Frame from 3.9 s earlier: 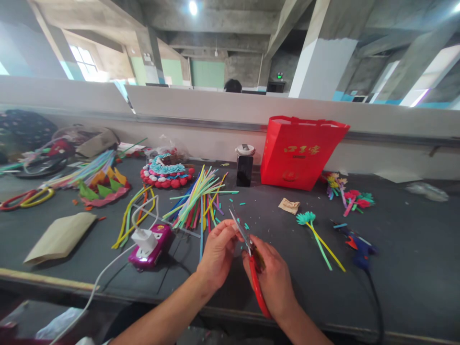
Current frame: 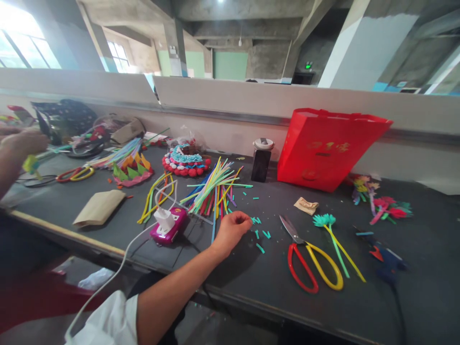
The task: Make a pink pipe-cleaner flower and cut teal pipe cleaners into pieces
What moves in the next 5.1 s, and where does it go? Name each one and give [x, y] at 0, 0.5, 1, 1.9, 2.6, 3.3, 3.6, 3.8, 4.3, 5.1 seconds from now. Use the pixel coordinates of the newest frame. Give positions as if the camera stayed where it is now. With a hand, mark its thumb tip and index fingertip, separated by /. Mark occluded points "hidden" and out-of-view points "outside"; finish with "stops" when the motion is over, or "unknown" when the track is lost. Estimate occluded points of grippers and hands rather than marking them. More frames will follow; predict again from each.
scissors with red and yellow handles: [302, 247] [302, 247] [302, 247] [306, 246] [275, 235] [267, 236] stops
left hand: [254, 222]/[252, 225] [247, 231]/[253, 233] [257, 234]/[259, 235] [251, 210]/[248, 212] [252, 211]/[249, 209] [258, 218]/[254, 219] stops

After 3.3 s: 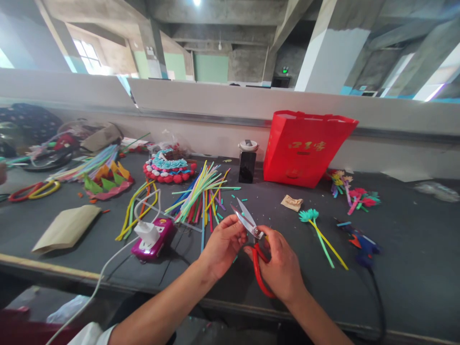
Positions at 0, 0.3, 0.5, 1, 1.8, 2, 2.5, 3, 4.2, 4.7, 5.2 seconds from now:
scissors with red and yellow handles: [257, 240] [257, 239] [256, 240] [255, 240] [255, 239] [255, 241] [270, 229] [270, 228] [258, 242] stops
short teal pipe-cleaner piece: hidden hidden hidden hidden hidden hidden [250, 223] [257, 235] [244, 223] [243, 219] [240, 219]
left hand: [246, 222]/[243, 224] [247, 223]/[241, 225] [246, 223]/[242, 225] [246, 223]/[241, 226] [247, 224]/[242, 228] [247, 223]/[243, 225] [252, 228]/[249, 231] [260, 236]/[256, 237] [247, 225]/[242, 226] [246, 223]/[242, 225] [243, 221]/[238, 224]
right hand: [249, 248]/[257, 229] [249, 247]/[256, 230] [248, 247]/[255, 230] [248, 247]/[255, 229] [246, 247]/[255, 228] [248, 246]/[255, 228] [258, 233]/[268, 216] [262, 232]/[265, 214] [254, 243]/[254, 228] [254, 241]/[254, 228] [260, 240]/[258, 226]

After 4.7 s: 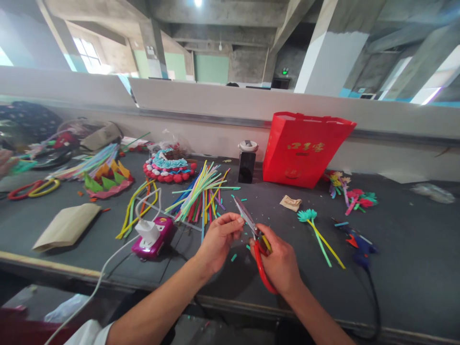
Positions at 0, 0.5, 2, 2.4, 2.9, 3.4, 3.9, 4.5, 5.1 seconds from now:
scissors with red and yellow handles: [257, 239] [258, 238] [258, 237] [260, 235] [260, 235] [264, 234] [260, 236] [270, 231] [273, 226]
short teal pipe-cleaner piece: [243, 218] [239, 218] [243, 220] [242, 218] [242, 220] [243, 215] [243, 220] [248, 221] [258, 235]
left hand: [246, 222]/[242, 224] [242, 220]/[238, 223] [245, 223]/[241, 223] [244, 221]/[240, 223] [245, 224]/[240, 225] [244, 222]/[241, 224] [246, 224]/[240, 225] [251, 228]/[248, 229] [259, 239]/[258, 240]
right hand: [253, 240]/[253, 227] [260, 239]/[257, 225] [260, 240]/[256, 225] [262, 238]/[259, 222] [263, 240]/[258, 223] [263, 237]/[261, 223] [265, 241]/[259, 224] [263, 232]/[266, 219] [261, 232]/[263, 215]

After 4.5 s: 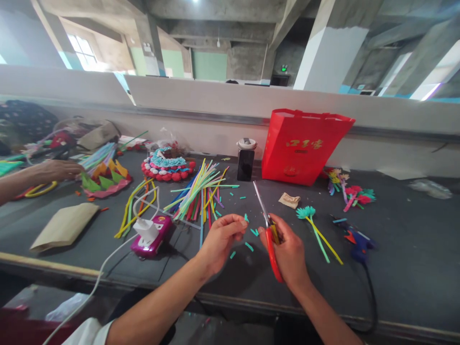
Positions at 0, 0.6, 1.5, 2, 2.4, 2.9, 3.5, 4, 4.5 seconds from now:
scissors with red and yellow handles: [269, 228] [272, 224] [256, 240] [255, 245] [255, 246] [255, 247] [255, 246] [263, 240] [258, 242]
short teal pipe-cleaner piece: [246, 218] [256, 232] [242, 218] [242, 217] [243, 216] [243, 218] [244, 218] [242, 217] [243, 221]
left hand: [249, 225]/[246, 227] [258, 236]/[256, 237] [244, 222]/[242, 228] stops
right hand: [262, 230]/[265, 216] [260, 230]/[262, 212] [254, 244]/[252, 224] [251, 248]/[249, 228] [249, 248]/[247, 231] [250, 248]/[246, 231] [250, 248]/[245, 233] [255, 241]/[253, 230] [257, 246]/[252, 226]

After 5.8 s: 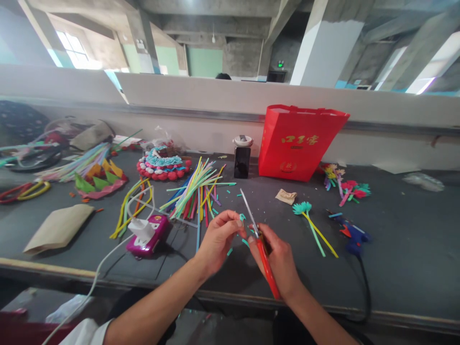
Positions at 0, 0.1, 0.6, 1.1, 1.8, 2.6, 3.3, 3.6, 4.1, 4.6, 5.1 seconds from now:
scissors with red and yellow handles: [259, 239] [260, 236] [253, 240] [266, 232] [269, 227] [252, 241] [253, 239] [254, 241] [254, 241] [277, 224] [285, 223]
short teal pipe-cleaner piece: [241, 218] [241, 217] [240, 220] [249, 227] [256, 237] [239, 217] [240, 216] [240, 213] [241, 217] [236, 219] [237, 219]
left hand: [243, 223]/[241, 224] [243, 222]/[240, 223] [244, 224]/[240, 223] [249, 230]/[245, 230] [255, 237]/[254, 240] [239, 217]/[237, 219] [241, 218]/[240, 219] [241, 218]/[240, 218] [242, 219]/[241, 219] [236, 224]/[236, 226] [234, 230]/[235, 233]
right hand: [252, 239]/[248, 231] [254, 238]/[252, 226] [252, 243]/[247, 228] [255, 233]/[257, 219] [258, 234]/[259, 216] [251, 241]/[250, 226] [251, 242]/[250, 226] [249, 240]/[248, 229] [249, 242]/[247, 229] [267, 226]/[270, 217] [277, 226]/[274, 219]

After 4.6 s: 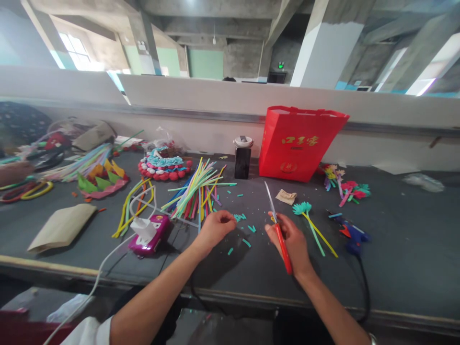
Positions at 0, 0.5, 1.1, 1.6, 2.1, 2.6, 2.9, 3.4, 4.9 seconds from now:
scissors with red and yellow handles: [277, 224] [285, 223] [305, 223] [298, 221] [291, 221] [288, 222] [268, 234] [257, 239] [257, 241]
short teal pipe-cleaner piece: hidden hidden hidden hidden hidden [231, 223] [241, 206] [241, 210] [242, 215]
left hand: [236, 223]/[237, 226] [234, 229]/[235, 233] [234, 219]/[241, 217] [223, 209]/[231, 209] [224, 203]/[229, 200] [230, 221]/[229, 222] [239, 205]/[240, 209] [244, 212]/[242, 214] [246, 216]/[243, 219]
right hand: [267, 226]/[270, 217] [277, 225]/[274, 219] [292, 231]/[286, 222] [291, 231]/[284, 221] [287, 230]/[280, 220] [284, 231]/[279, 219] [269, 239]/[265, 215] [260, 246]/[253, 221] [256, 244]/[251, 227]

